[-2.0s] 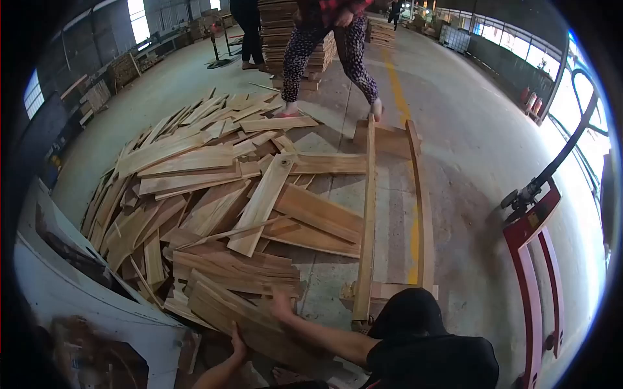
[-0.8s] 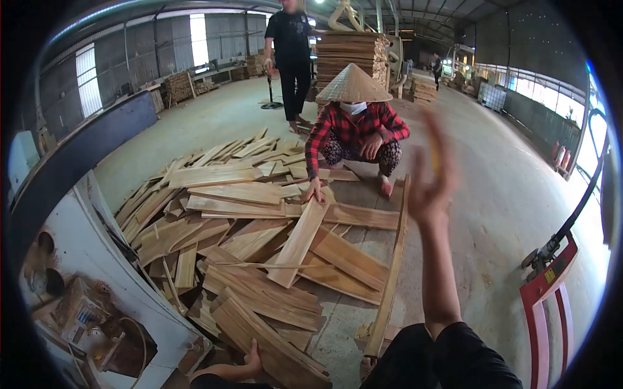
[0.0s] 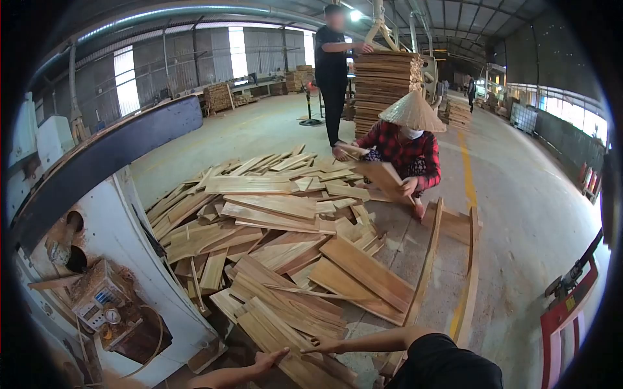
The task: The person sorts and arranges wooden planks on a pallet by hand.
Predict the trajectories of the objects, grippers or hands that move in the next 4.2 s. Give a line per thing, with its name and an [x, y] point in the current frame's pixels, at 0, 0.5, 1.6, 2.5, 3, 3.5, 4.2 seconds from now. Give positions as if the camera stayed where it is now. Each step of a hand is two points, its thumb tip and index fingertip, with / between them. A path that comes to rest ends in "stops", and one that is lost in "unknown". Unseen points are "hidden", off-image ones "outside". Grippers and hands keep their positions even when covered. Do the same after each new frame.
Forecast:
bundle of wooden planks: [290, 348] [299, 350] [306, 349] [302, 341] [307, 346] [316, 347] [317, 337]
left hand: [285, 349]/[277, 356] [289, 354]/[281, 359] [282, 348]/[275, 356] [289, 349]/[286, 351] [293, 348]/[291, 352] [266, 330]/[274, 337] [279, 343]/[285, 345]
right hand: [301, 352]/[311, 341] [316, 364]/[326, 345] [317, 358]/[334, 359] [308, 335]/[324, 343] [317, 329]/[322, 346] [317, 345]/[328, 347] [327, 342]/[333, 341]

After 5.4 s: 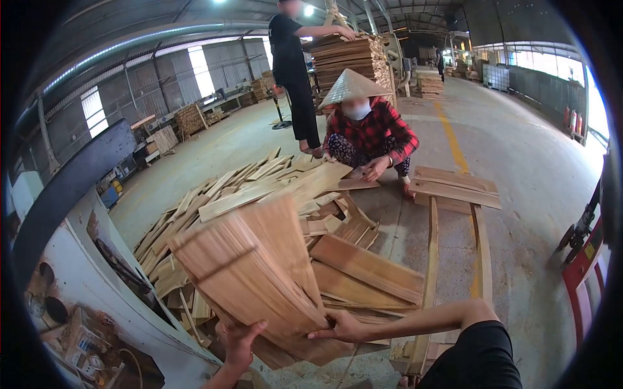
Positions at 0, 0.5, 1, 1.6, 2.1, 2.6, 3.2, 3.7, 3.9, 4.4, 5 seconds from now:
bundle of wooden planks: [261, 280] [290, 329] [286, 302] [389, 284] [454, 290] [457, 279] [447, 272] [449, 254] [448, 246] [445, 244] [446, 288]
left hand: [264, 325]/[245, 306] [295, 358]/[274, 336] [282, 329]/[262, 315] [360, 290]/[363, 285] [443, 325]/[426, 318] [436, 347]/[422, 322] [424, 345]/[413, 319] [423, 346]/[414, 317] [422, 345]/[414, 318] [423, 344]/[413, 317] [429, 342]/[417, 326]
right hand: [310, 337]/[312, 320] [327, 354]/[324, 338] [320, 335]/[316, 322] [394, 261]/[398, 250] [452, 254]/[462, 259] [461, 255]/[471, 260] [458, 313]/[446, 260] [461, 288]/[452, 240] [459, 279]/[453, 232] [460, 255]/[457, 221] [453, 310]/[459, 269]

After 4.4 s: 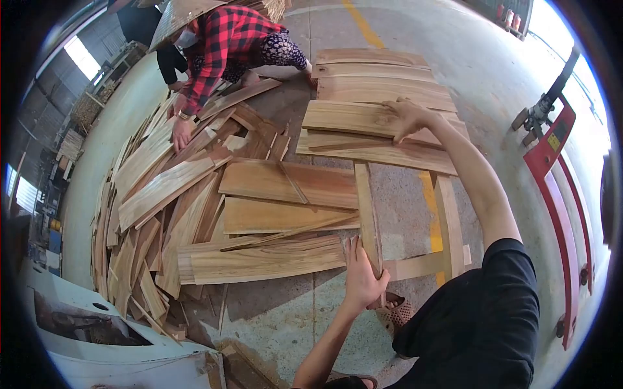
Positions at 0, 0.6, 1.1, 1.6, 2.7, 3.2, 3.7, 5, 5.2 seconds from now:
bundle of wooden planks: [375, 133] [390, 192] [390, 182] [393, 187] [400, 229] [396, 232] [397, 225] [401, 230] [404, 230]
left hand: [384, 269]/[360, 238] [391, 265]/[370, 246] [389, 264]/[369, 244] [272, 164]/[279, 159] [293, 170]/[309, 157] [301, 212]/[302, 179] [319, 208]/[308, 177] [312, 172]/[319, 149] [310, 169]/[319, 148]
right hand: [399, 144]/[385, 102] [410, 221]/[404, 165] [418, 207]/[400, 159] [413, 209]/[395, 190] [414, 260]/[403, 245] [502, 196]/[500, 187] [497, 186]/[487, 184] [480, 164]/[477, 156] [482, 163]/[478, 156]

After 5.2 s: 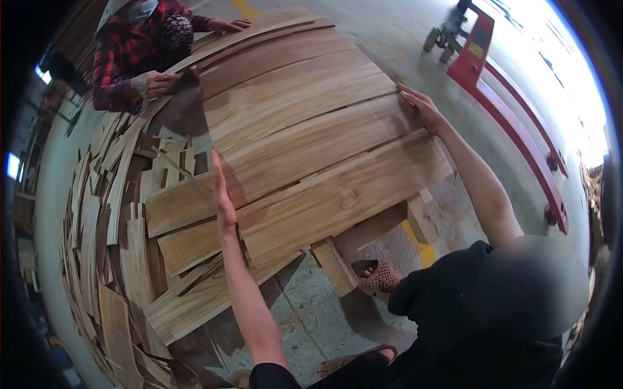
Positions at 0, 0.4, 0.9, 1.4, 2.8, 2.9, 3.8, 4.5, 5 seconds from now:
dark-grained wooden plank: [214, 300] [214, 300] [217, 296] [221, 306] [365, 248] [370, 244] [370, 243] [369, 240] [364, 243]
left hand: [209, 178]/[213, 150] [198, 194]/[202, 170] [233, 307]/[200, 268] [226, 316]/[206, 289] [324, 305]/[307, 241] [327, 308]/[303, 241] [292, 281]/[237, 247] [288, 286]/[234, 251] [233, 305]/[210, 269]
right hand: [403, 92]/[396, 86] [413, 76]/[407, 76] [374, 224]/[332, 162] [312, 339]/[279, 336] [413, 256]/[392, 229] [416, 260]/[400, 226] [461, 179]/[457, 164] [471, 171]/[463, 161] [451, 117]/[435, 100]

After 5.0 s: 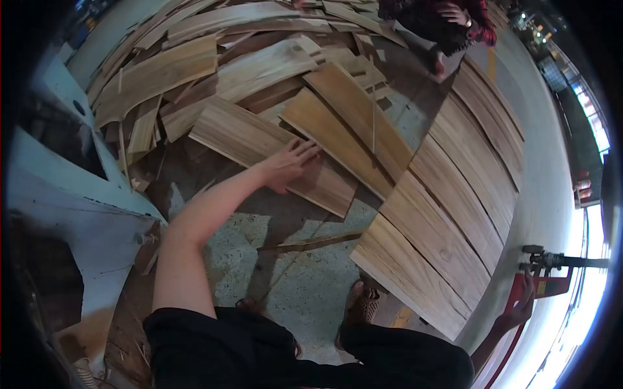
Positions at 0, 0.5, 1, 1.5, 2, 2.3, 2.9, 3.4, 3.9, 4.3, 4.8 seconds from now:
smooth tan wooden plank: [271, 156] [265, 150] [425, 138] [512, 191] [494, 156] [489, 155] [502, 163] stops
golden-yellow wooden plank: [336, 141] [336, 141] [336, 141] [336, 141] [336, 141] [336, 141] [345, 141] [323, 154] [378, 99] [489, 197] [482, 193]
left hand: [282, 191]/[315, 155] [264, 168]/[278, 152] [351, 115]/[382, 95] [397, 246]/[409, 217] [367, 270]/[385, 224] [319, 173]/[316, 146] [328, 152]/[343, 139] [272, 143]/[278, 131] [253, 116]/[255, 92] [444, 196]/[467, 173] [349, 131]/[344, 144]
right hand: [523, 286]/[526, 273] [312, 224]/[328, 143] [465, 196]/[465, 164] [506, 238]/[511, 223] [508, 205]/[514, 188] [490, 192]/[501, 173] [490, 183]/[494, 169] [488, 182]/[493, 169] [500, 171]/[539, 137] [483, 220]/[485, 197] [487, 222]/[493, 202]

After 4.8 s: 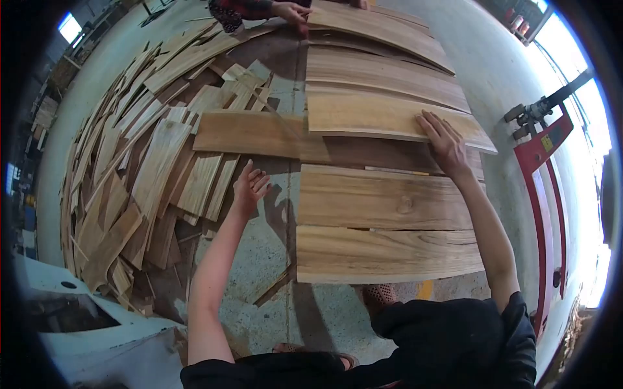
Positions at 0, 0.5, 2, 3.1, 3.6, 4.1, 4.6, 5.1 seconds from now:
golden-yellow wooden plank: [397, 119] [398, 116] hidden [384, 112] stops
orange-brown wooden plank: [253, 134] [257, 127] [208, 155] [370, 182] [376, 175] [376, 170] [375, 185] [375, 185]
pale yellow wooden plank: [200, 183] [200, 183] [200, 183] [207, 160] [209, 159] [209, 150] [180, 210] [164, 258]
left hand: [248, 161]/[259, 170] [250, 145]/[255, 145] [212, 180]/[199, 167] [178, 206]/[182, 213] [188, 195]/[186, 203] [194, 185]/[198, 190] [176, 251]/[178, 246] [165, 333]/[165, 321]
right hand: [432, 138]/[421, 115] [405, 142]/[403, 109] [346, 179]/[322, 87] [429, 221]/[426, 169] [432, 219]/[428, 170] [431, 215]/[430, 170] [252, 164]/[258, 170] [187, 212]/[195, 215]

